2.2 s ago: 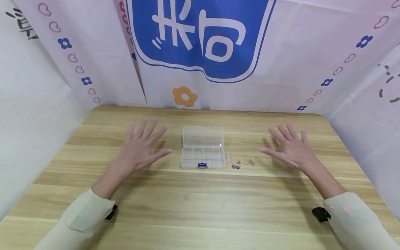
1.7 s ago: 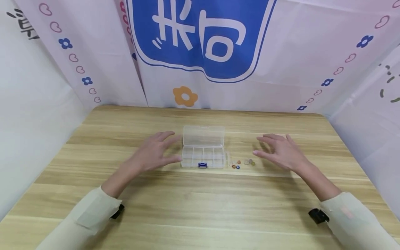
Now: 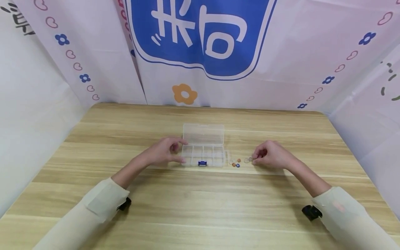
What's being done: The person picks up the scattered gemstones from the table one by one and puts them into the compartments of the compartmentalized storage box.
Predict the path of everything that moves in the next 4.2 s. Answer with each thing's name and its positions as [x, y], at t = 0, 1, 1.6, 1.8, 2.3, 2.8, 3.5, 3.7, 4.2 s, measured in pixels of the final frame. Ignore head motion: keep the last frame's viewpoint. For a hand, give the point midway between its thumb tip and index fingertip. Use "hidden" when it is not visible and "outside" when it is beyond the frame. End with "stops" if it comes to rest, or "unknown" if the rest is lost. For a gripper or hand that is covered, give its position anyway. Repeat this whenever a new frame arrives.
pale yellow gemstone: [252, 160] [243, 152] [230, 149] [225, 148] [211, 147] [202, 147] [192, 146] [190, 146] [187, 148]
right hand: [247, 162] [238, 153] [225, 151] [220, 150] [206, 149] [197, 147] [187, 147] [185, 147] [182, 149]

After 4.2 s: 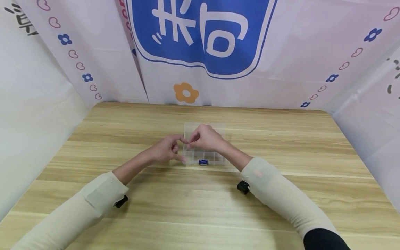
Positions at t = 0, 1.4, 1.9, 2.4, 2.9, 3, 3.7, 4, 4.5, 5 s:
grey translucent gemstone: hidden hidden hidden [251, 159] [251, 159] [251, 159] [248, 155] [244, 152] [237, 149] [225, 149]
right hand: [183, 148] [221, 146] [233, 149] [243, 155] [246, 158] [246, 159] [244, 155] [240, 152] [232, 149] [221, 150]

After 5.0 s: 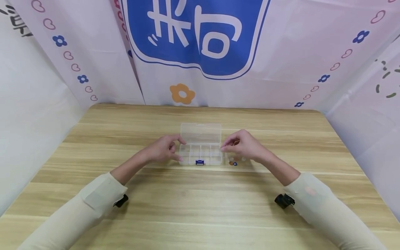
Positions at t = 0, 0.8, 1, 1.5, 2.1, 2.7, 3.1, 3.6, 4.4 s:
grey translucent gemstone: [221, 149] [203, 149] [198, 149] [189, 152] [186, 155] hidden hidden hidden hidden
right hand: [217, 150] [198, 149] [193, 150] [184, 152] [181, 154] [191, 151] [203, 150] [215, 148] [226, 156]

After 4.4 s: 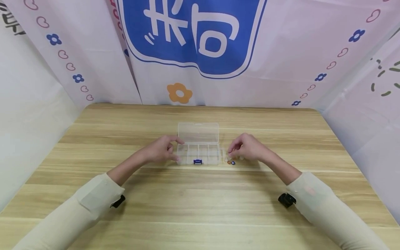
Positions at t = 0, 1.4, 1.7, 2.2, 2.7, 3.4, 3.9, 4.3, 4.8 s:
white round gemstone: [229, 157] [229, 156] [230, 154] [230, 148] [229, 147] [221, 144] [214, 144] [207, 144] [198, 144]
right hand: [224, 155] [225, 157] [227, 153] [227, 150] [224, 148] [216, 146] [209, 146] [202, 145] [193, 146]

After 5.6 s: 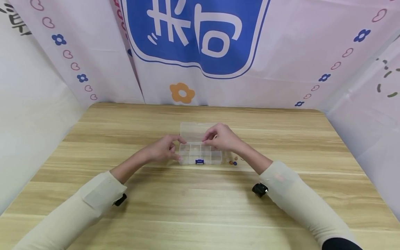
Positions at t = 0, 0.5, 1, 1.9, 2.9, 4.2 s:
orange gemstone: [236, 158] [236, 158] [236, 158] [236, 158] [236, 156] [226, 150]
right hand: [197, 144] [213, 144] [225, 148] [230, 158] [231, 156] [221, 149]

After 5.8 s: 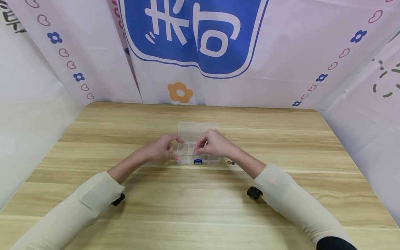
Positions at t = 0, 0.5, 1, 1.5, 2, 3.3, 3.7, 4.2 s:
right hand: [189, 154] [197, 151] [213, 150] [223, 151] [231, 151] [235, 158] [234, 156] [230, 154]

